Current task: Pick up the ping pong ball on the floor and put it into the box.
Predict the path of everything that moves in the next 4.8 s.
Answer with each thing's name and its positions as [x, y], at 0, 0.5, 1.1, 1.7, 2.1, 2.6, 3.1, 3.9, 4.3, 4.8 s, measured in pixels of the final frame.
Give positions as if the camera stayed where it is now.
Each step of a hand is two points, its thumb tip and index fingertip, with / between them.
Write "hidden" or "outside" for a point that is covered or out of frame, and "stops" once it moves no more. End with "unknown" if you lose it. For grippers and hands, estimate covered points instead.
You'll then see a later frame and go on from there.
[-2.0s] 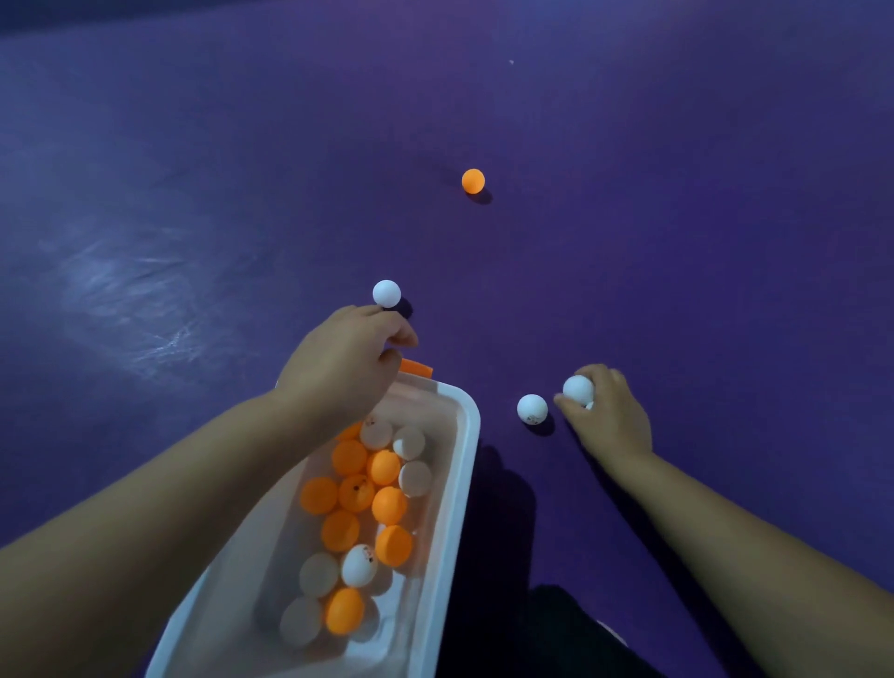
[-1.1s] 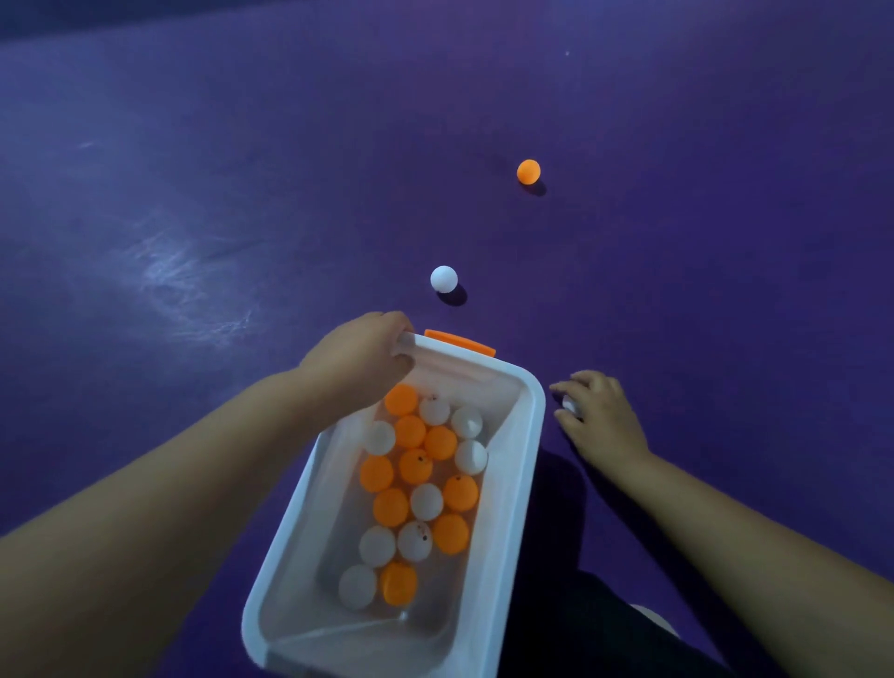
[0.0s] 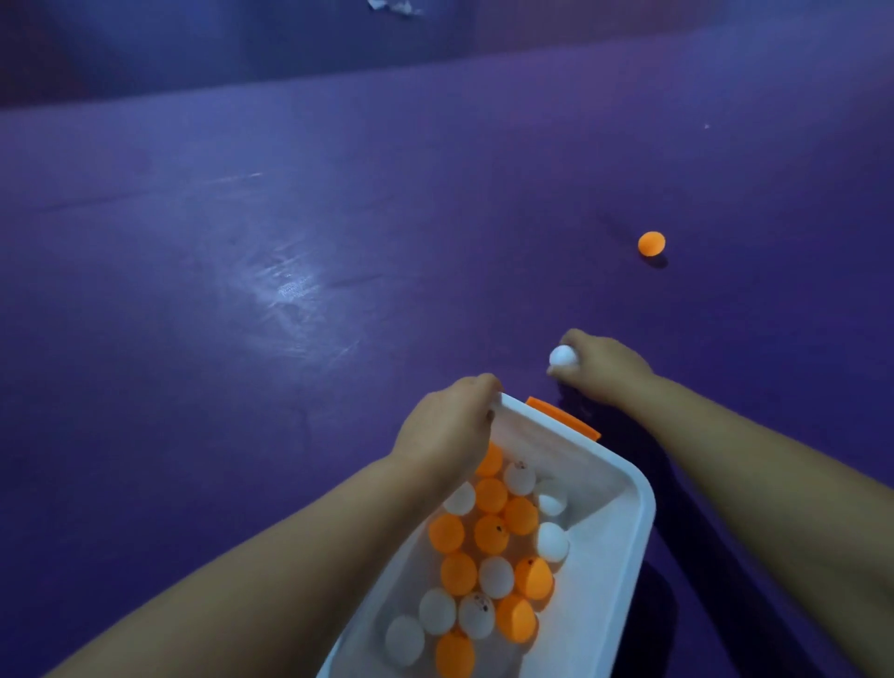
white plastic box with orange latches: [492, 559] [585, 533] [812, 256] [847, 190] [802, 249] [835, 162] outside hidden hidden hidden
white ping pong ball: [563, 359] [550, 441] hidden hidden hidden hidden hidden hidden hidden hidden
orange ping pong ball: [651, 243] [651, 243] hidden hidden [673, 232] [849, 49] outside stops
left hand: [486, 396]/[497, 388] [485, 351]/[495, 353] [645, 102]/[634, 102] [686, 106]/[670, 120] [661, 235]/[684, 224] [879, 52]/[865, 36] outside unknown
right hand: [553, 361]/[566, 352] [589, 392]/[604, 363] [827, 256]/[830, 243] outside outside outside outside unknown

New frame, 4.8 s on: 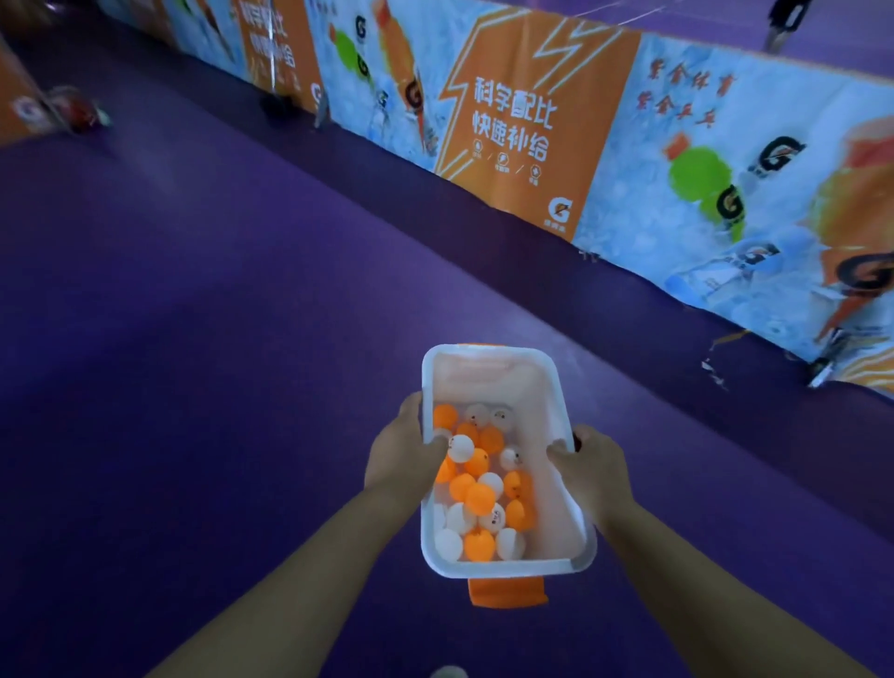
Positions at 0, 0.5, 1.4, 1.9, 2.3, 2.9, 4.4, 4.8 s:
white plastic box with orange latches: [500, 466] [701, 555] outside hidden hidden hidden hidden hidden
left hand: [457, 422]/[434, 394] [662, 491]/[650, 455] outside unknown
right hand: [556, 445]/[560, 459] [780, 562]/[781, 566] outside unknown

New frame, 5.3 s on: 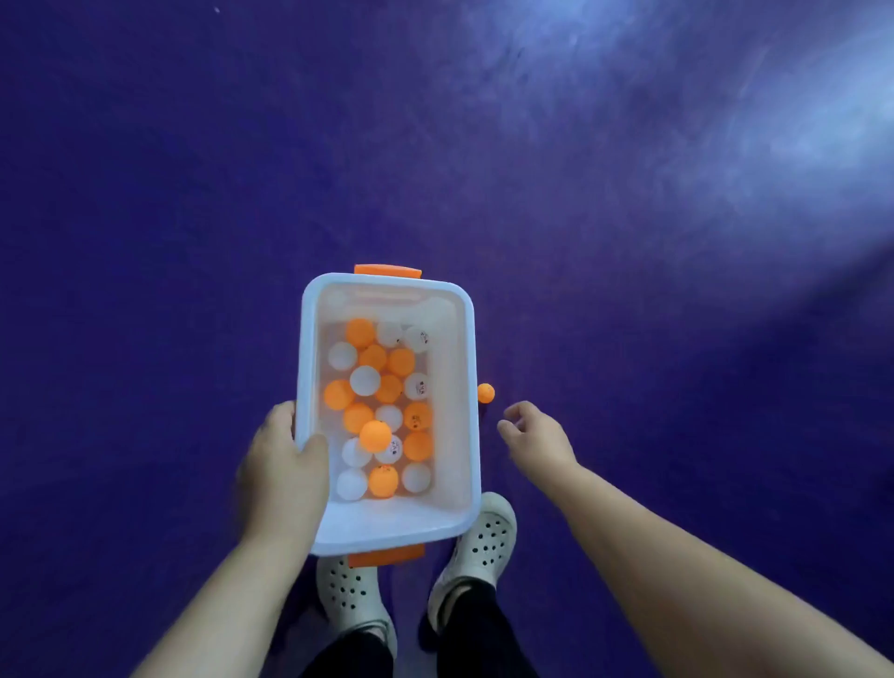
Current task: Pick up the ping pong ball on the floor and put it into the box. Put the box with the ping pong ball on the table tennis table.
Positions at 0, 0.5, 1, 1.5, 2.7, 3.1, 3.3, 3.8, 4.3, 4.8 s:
white plastic box with orange latches: [390, 412] [401, 381] [526, 376] outside hidden hidden hidden hidden hidden hidden
orange ping pong ball: [485, 393] [478, 397] [566, 366] outside stops
left hand: [307, 433]/[309, 419] [356, 395]/[357, 384] [473, 376]/[471, 366] outside unknown
right hand: [503, 420]/[505, 416] [483, 403]/[481, 389] [562, 364]/[577, 348] outside unknown

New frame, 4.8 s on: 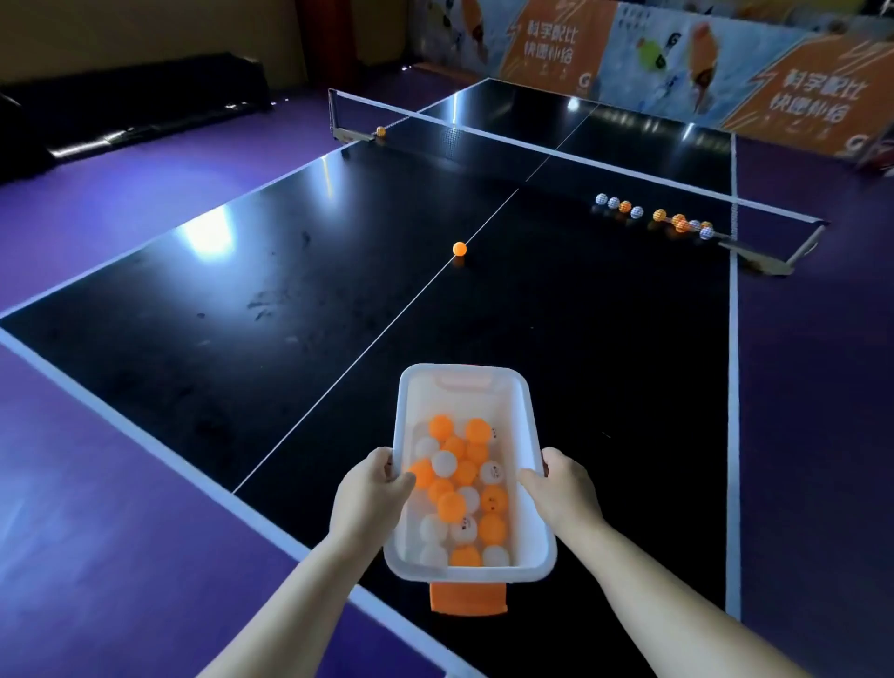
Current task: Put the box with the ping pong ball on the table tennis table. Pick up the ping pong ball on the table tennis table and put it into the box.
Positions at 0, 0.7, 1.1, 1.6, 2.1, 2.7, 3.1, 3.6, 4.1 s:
white plastic box with orange latches: [468, 475] [466, 328] [474, 298] [483, 293] [484, 291] [394, 314] [243, 393] outside outside
orange ping pong ball: [460, 249] [460, 249] [460, 249] [459, 249] [479, 254] [439, 397] stops
left hand: [404, 476]/[386, 484] [429, 301]/[431, 307] [443, 241]/[451, 239] [448, 255]/[466, 245] [476, 243]/[480, 232] [352, 291]/[359, 275] [174, 374]/[172, 353] outside outside
right hand: [528, 476]/[545, 484] [510, 347]/[512, 355] [510, 306]/[510, 307] [517, 296]/[514, 296] [513, 295]/[513, 302] [436, 327]/[440, 328] [310, 396]/[310, 390] outside outside

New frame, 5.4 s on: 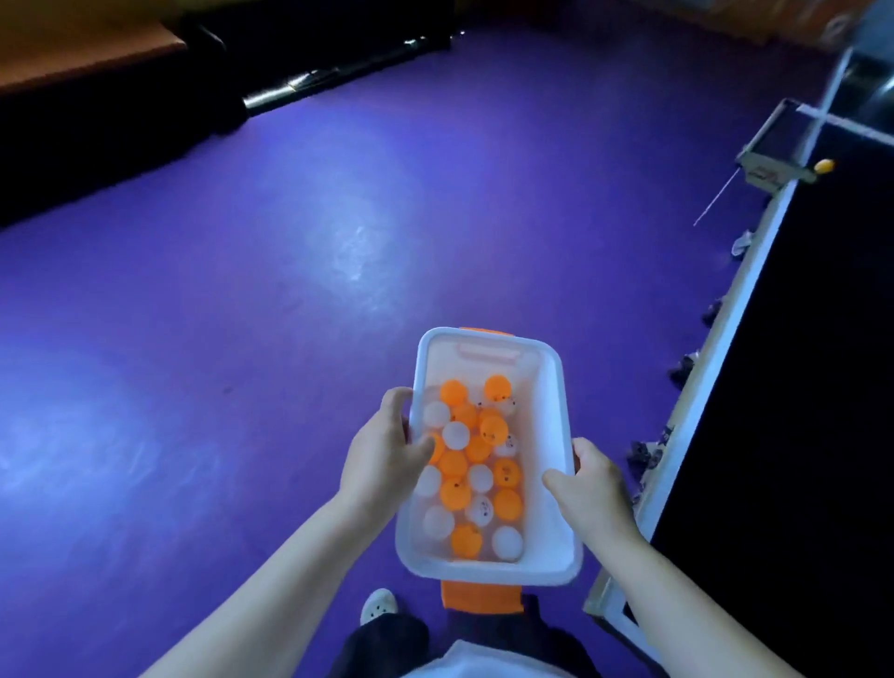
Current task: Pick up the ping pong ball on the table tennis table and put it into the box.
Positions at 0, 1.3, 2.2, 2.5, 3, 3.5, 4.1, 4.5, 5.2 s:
white plastic box with orange latches: [489, 457] [581, 121] [667, 66] [700, 62] [756, 56] [826, 75] [861, 90] [868, 74] [832, 18]
orange ping pong ball: [824, 166] [824, 166] [824, 166] [824, 166] [824, 166] [823, 166] [847, 172] [883, 100] [714, 259]
left hand: [429, 432]/[419, 395] [564, 93]/[577, 84] [652, 48]/[665, 42] [688, 46]/[704, 39] [755, 39]/[777, 36] [823, 65]/[845, 62] [861, 80]/[883, 81] [867, 64]/[887, 63] [828, 6]/[843, 0]
right hand: [552, 476]/[559, 477] [599, 147]/[602, 145] [681, 86]/[691, 84] [713, 78]/[716, 82] [757, 72]/[758, 74] [835, 119]/[854, 126] [871, 127]/[872, 128] outside [851, 27]/[859, 25]

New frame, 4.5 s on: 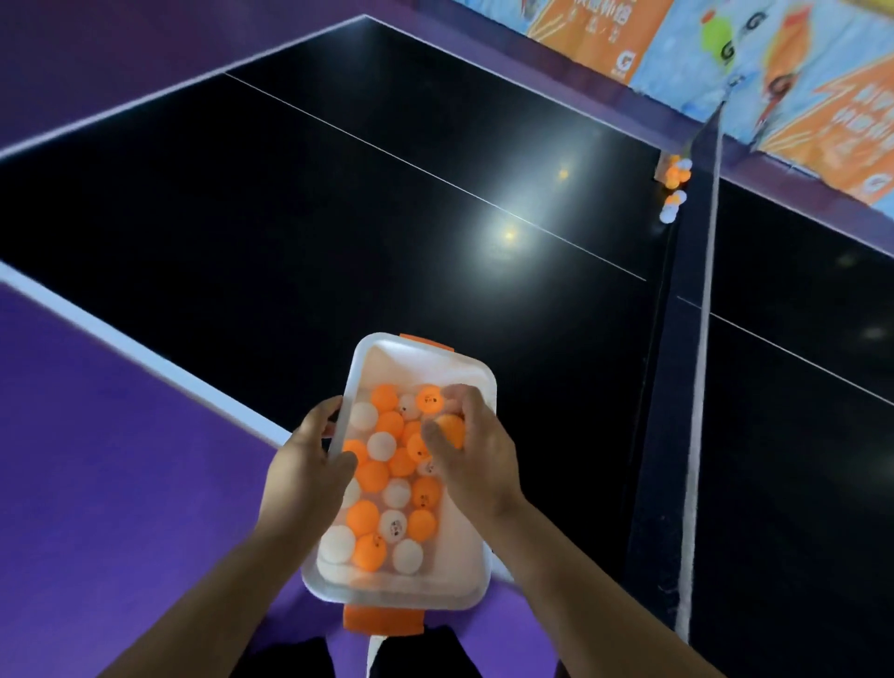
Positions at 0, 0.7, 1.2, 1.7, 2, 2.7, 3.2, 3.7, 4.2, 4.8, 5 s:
white plastic box with orange latches: [405, 475] outside outside outside outside outside outside outside outside outside outside
orange ping pong ball: [448, 432] [169, 365] stops
left hand: [345, 455]/[345, 401] outside outside outside outside outside outside outside outside outside outside
right hand: [425, 414]/[438, 392] outside outside outside outside outside outside outside outside outside outside

